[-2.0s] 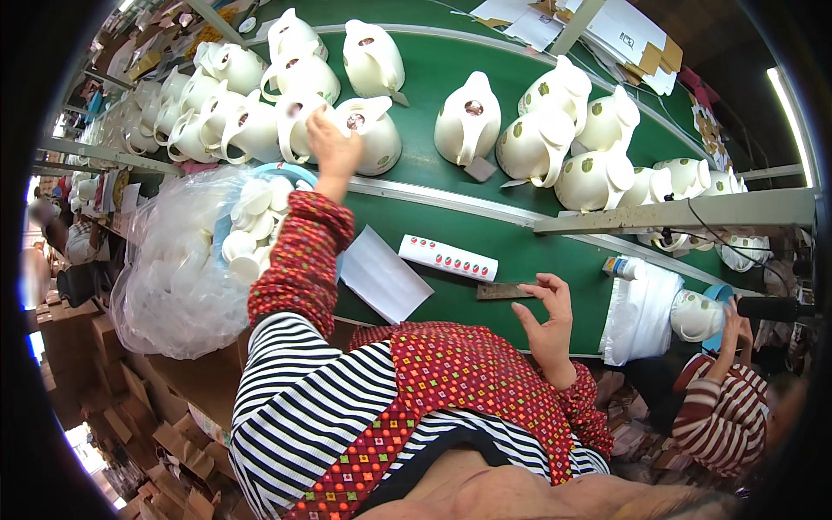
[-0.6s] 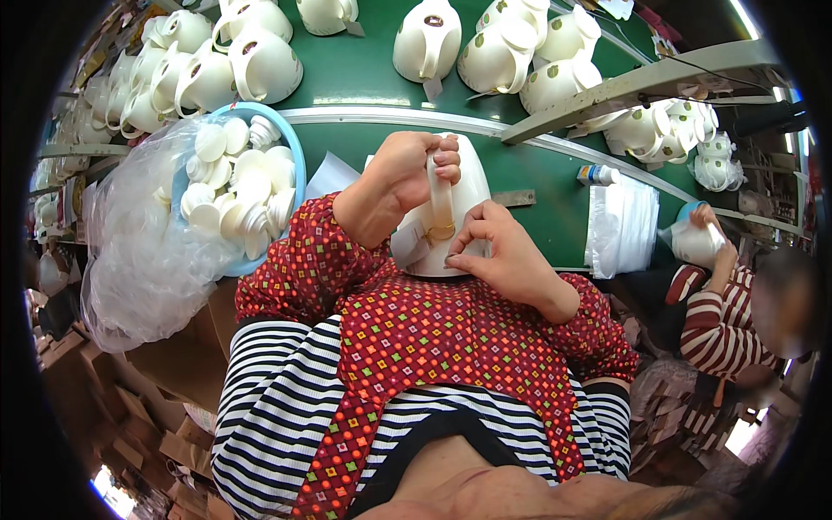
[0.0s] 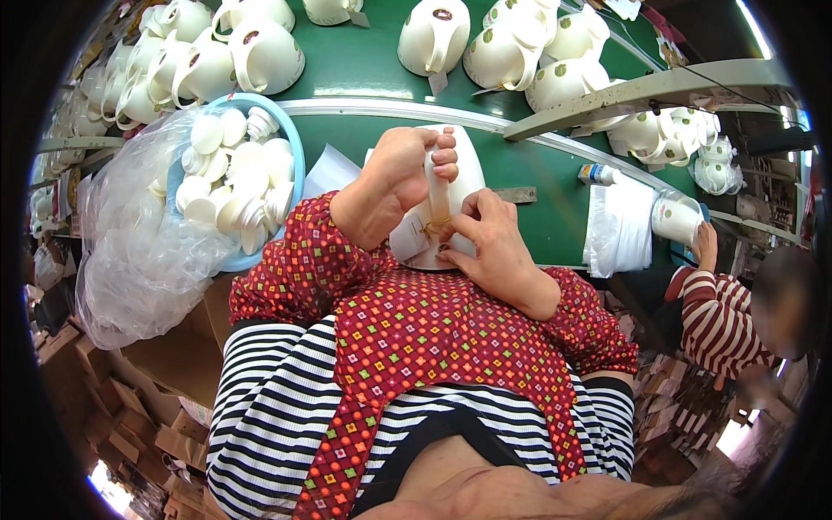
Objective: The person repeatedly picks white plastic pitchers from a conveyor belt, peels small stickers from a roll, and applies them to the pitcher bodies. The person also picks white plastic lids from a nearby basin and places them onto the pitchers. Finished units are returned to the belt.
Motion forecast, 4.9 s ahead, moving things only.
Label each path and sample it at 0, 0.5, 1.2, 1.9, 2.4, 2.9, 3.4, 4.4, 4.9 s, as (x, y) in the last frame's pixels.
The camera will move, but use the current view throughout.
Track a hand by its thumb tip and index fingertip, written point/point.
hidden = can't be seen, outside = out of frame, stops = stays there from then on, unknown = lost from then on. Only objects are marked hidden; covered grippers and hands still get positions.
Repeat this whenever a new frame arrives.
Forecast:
white plastic pitcher: (442, 199) (439, 137) (371, 19) (384, 25) stops
white plastic lid: hidden hidden hidden (227, 131) (226, 120) outside (399, 3) stops
white plastic lid: hidden hidden hidden (242, 158) (246, 143) (484, 13) (471, 4) stops
left hand: (442, 136)/(453, 129) (400, 97)/(418, 90) (382, 37)/(382, 42) (237, 136)/(214, 130) (229, 124)/(218, 106) outside (454, 54)/(446, 23) (487, 73)/(478, 71) (488, 73)/(479, 73)
right hand: (447, 256)/(453, 234) (437, 236)/(481, 158) (437, 240)/(447, 196) (271, 171)/(257, 156) (265, 158)/(261, 139) (501, 15)/(507, 20) (478, 33)/(482, 3) (493, 33)/(470, 8) (497, 34)/outside

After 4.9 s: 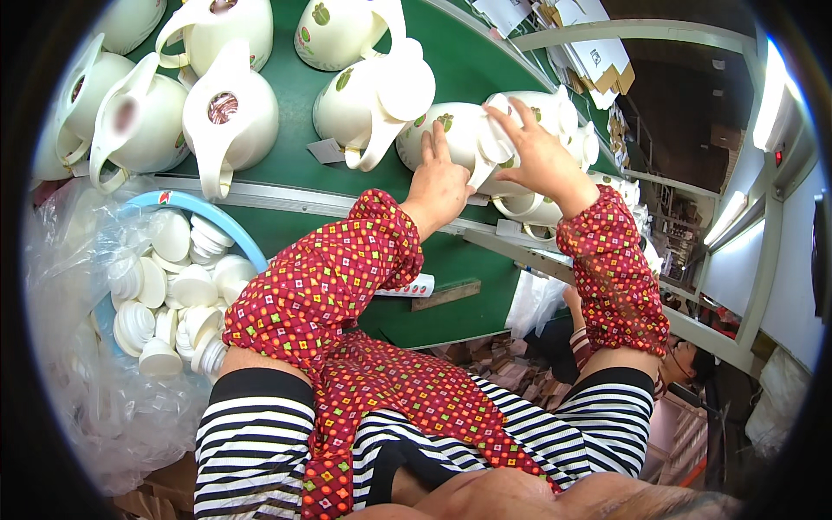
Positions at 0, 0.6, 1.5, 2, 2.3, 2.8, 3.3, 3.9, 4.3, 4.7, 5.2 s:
white plastic lid: (406, 86) (406, 86) (409, 90) (406, 90) (410, 87) (417, 89) (413, 93) (438, 109) stops
white plastic lid: (499, 133) (495, 129) hidden hidden hidden hidden hidden (515, 149) stops
rolled sticker sheet: (410, 286) (410, 286) (410, 286) (410, 286) (410, 286) (410, 286) (410, 286) (410, 286) (381, 284) (431, 356) (461, 399)
left hand: (469, 192)/(458, 186) (468, 192)/(458, 185) (406, 152)/(388, 139) (410, 152)/(387, 144) (411, 153)/(389, 145) (411, 155)/(393, 140) (411, 155)/(399, 135) (361, 197)/(343, 167) (353, 281)/(356, 242) (382, 329)/(376, 322) (377, 334)/(381, 332)
right hand: (499, 160)/(499, 107) (472, 136)/(509, 116) (440, 113)/(384, 86) (408, 117)/(384, 63) (406, 104)/(411, 46) (422, 108)/(426, 61) (404, 110)/(429, 64) (388, 195)/(416, 163) (371, 279)/(375, 264) (395, 332)/(400, 318) (421, 353)/(427, 347)

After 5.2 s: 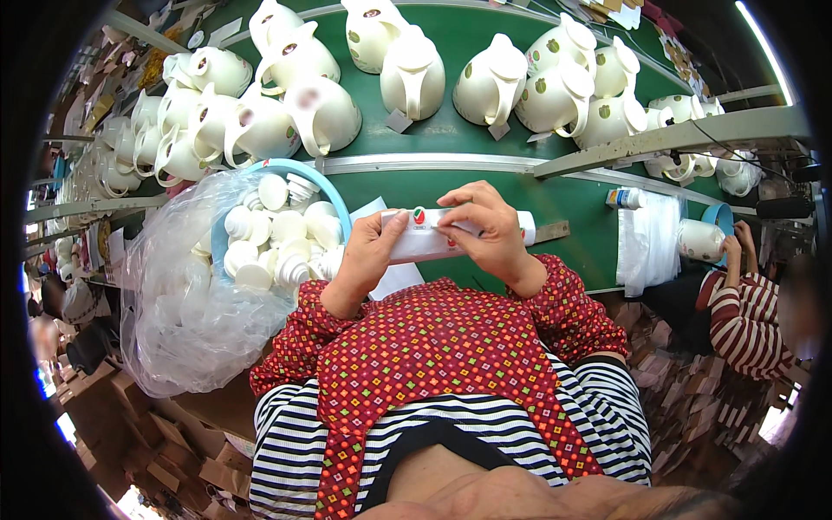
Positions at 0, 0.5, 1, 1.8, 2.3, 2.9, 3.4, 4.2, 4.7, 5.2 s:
white plastic pitcher: (322, 113) (322, 113) (322, 113) (322, 113) (339, 106) (399, 248) (400, 260) (400, 251) (352, 102) (349, 104)
rolled sticker sheet: (449, 233) (448, 226) (437, 216) (429, 228) stops
small red and green sticker: hidden hidden hidden hidden hidden hidden hidden (440, 168) (476, 160) (457, 162)
small red and green sticker: hidden (422, 173) (422, 161) (454, 157) (454, 151) (401, 201) (386, 220) (428, 191) (475, 167) (485, 132)
left hand: (406, 216)/(419, 224) (395, 199)/(415, 225) (405, 189)/(416, 211) (395, 194)/(369, 179) (348, 107)/(355, 118) (385, 174)/(388, 178) (393, 181)/(401, 184) (387, 182)/(398, 180) (348, 119)/(372, 141) (381, 38)/(377, 12)
right hand: (446, 229)/(444, 216) (432, 217)/(425, 173) (428, 202)/(436, 145) (444, 204)/(458, 150) (440, 211)/(468, 147) (419, 284)/(400, 209) (421, 292)/(375, 249) (406, 277)/(418, 197) (433, 255)/(472, 169) (460, 195)/(487, 137)

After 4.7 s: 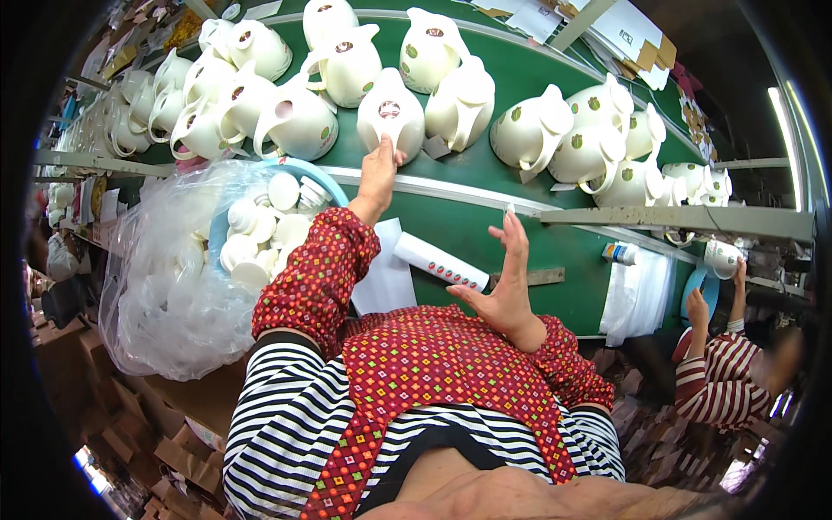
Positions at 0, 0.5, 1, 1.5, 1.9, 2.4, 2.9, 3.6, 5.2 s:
white pitcher with leaf print: (432, 51) (432, 48) (443, 33) (442, 212) (428, 269) (425, 270) (424, 269) (422, 270) (441, 54)
white plastic pitcher: (346, 65) (346, 65) (346, 65) (346, 65) (346, 65) (346, 65) (346, 65) (346, 65) (368, 71)
small red and green sticker: (510, 208) (488, 205) (518, 230) (470, 319) (500, 291) (452, 325) (447, 321) (448, 317) hidden
small red and green sticker: (507, 214) (521, 180) (560, 204) (513, 238) (552, 254) (470, 250) (470, 246) (468, 264) (504, 226)
left hand: (382, 135)/(400, 162) (430, 59)/(432, 31) (446, 37)/(432, 14) (440, 139)/(433, 159) (438, 219)/(422, 229) (439, 221)/(423, 231) (435, 220)/(422, 232) (431, 221)/(421, 233) (360, 47)/(356, 35)
right hand: (450, 290)/(505, 217) (485, 237)/(522, 186) (521, 244)/(560, 203) (499, 348)/(511, 232) (509, 332)/(542, 251) (455, 328)/(473, 257) (452, 327)/(473, 253) (442, 324)/(460, 265) (487, 273)/(509, 231)

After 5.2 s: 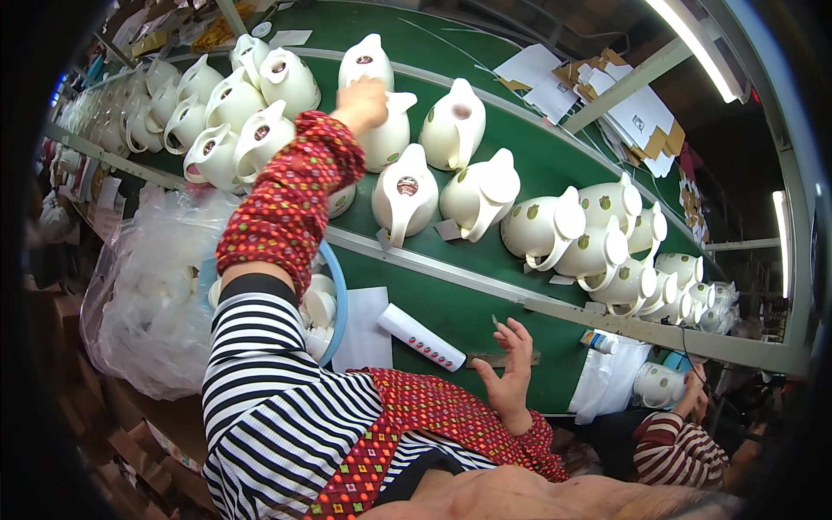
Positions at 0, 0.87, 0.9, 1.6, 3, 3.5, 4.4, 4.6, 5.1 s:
white plastic pitcher: (383, 130) (415, 111) (409, 128) (407, 367) (411, 189) (397, 117) (419, 148) stops
rolled sticker sheet: (421, 337) (421, 337) (421, 337) (421, 337) (421, 337) (416, 335) (441, 353) (444, 368) (431, 380)
small red and green sticker: (495, 321) (490, 363) (487, 364) (425, 407) hidden hidden hidden hidden hidden
left hand: (381, 108)/(379, 94) (409, 93)/(426, 96) (399, 108)/(423, 107) (420, 291)/(440, 290) (373, 192)/(400, 238) (381, 100)/(390, 137) (423, 362)/(433, 336) (428, 373)/(431, 358) (430, 379)/(429, 365)
right hand: (473, 362)/(499, 327) (492, 381)/(502, 368) (489, 383)/(498, 370) (432, 421)/(427, 407) (453, 376)/(479, 342) (440, 353)/(453, 328) (466, 368)/(464, 362) (472, 383)/(470, 371) (460, 378)/(461, 366)

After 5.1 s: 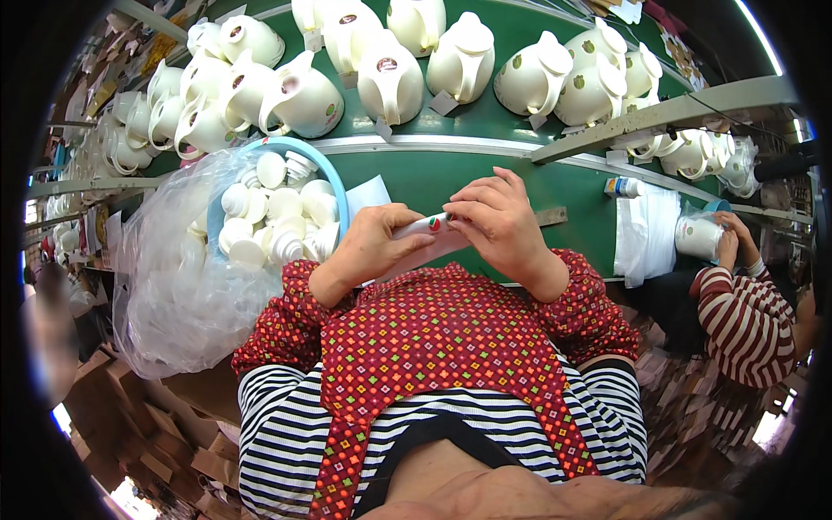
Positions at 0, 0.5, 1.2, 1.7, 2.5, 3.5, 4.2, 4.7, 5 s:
rolled sticker sheet: (429, 240) (430, 234) (454, 208) (455, 213) (441, 226) (429, 239) (427, 245) (432, 224) (435, 209)
left hand: (427, 239)/(425, 226) (419, 224)/(422, 220) (417, 206)/(424, 217) (421, 234)/(438, 199) (418, 226)/(419, 211) (430, 226)/(432, 218) (440, 227)/(436, 219) (431, 211)/(431, 201) (425, 199)/(424, 181)
right hand: (457, 226)/(452, 210) (454, 224)/(451, 200) (446, 234)/(451, 207) (464, 201)/(475, 137) (488, 211)/(484, 185) (466, 216)/(463, 150) (456, 222)/(450, 156) (457, 218)/(461, 154) (469, 216)/(482, 150)

